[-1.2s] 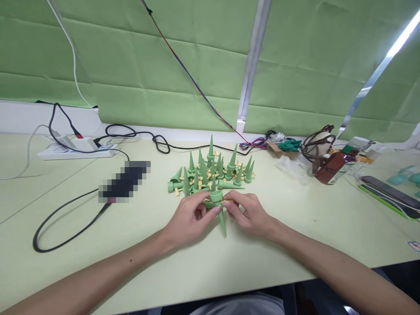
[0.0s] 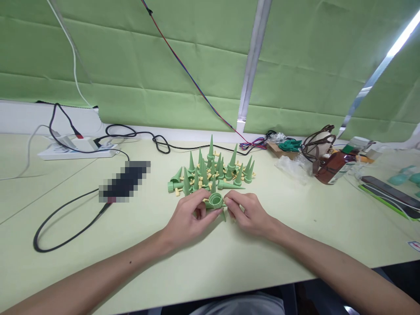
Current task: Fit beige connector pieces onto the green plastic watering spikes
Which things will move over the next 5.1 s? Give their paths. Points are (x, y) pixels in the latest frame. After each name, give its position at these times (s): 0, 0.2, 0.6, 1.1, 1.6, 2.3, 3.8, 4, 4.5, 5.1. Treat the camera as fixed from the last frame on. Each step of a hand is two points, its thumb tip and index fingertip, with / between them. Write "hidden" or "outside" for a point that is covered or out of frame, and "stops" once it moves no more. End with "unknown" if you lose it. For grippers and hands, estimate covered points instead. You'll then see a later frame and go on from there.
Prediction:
left hand: (219, 209)/(214, 204) (220, 211)/(214, 208) (220, 212)/(215, 211) (221, 213)/(212, 216) (222, 215)/(214, 223) (222, 216)/(213, 225) (219, 214)/(210, 227) (216, 216)/(206, 228) (220, 214)/(211, 225) (218, 199)/(213, 221)

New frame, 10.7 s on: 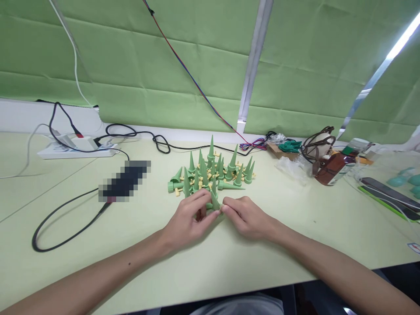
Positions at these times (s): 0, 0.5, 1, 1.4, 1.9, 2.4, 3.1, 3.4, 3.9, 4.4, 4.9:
left hand: (217, 210)/(215, 213) (217, 210)/(216, 212) (218, 211)/(211, 217) (218, 212)/(213, 215) (218, 212)/(214, 215) (218, 213)/(213, 216) (218, 213)/(213, 216) (218, 213)/(214, 216) (217, 212)/(207, 220) (216, 214)/(216, 214) (217, 214)/(218, 213)

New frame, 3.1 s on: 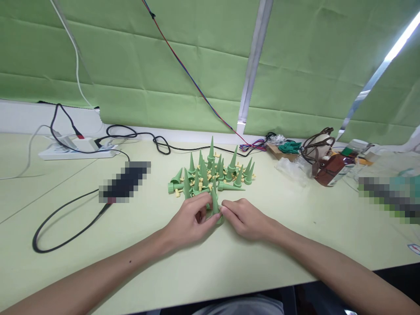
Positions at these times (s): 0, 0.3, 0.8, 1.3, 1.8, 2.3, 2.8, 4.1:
left hand: (218, 214)/(213, 217) (218, 214)/(214, 217) (217, 213)/(207, 221) (216, 215)/(217, 215) (217, 215)/(218, 214) (217, 212)/(220, 211) stops

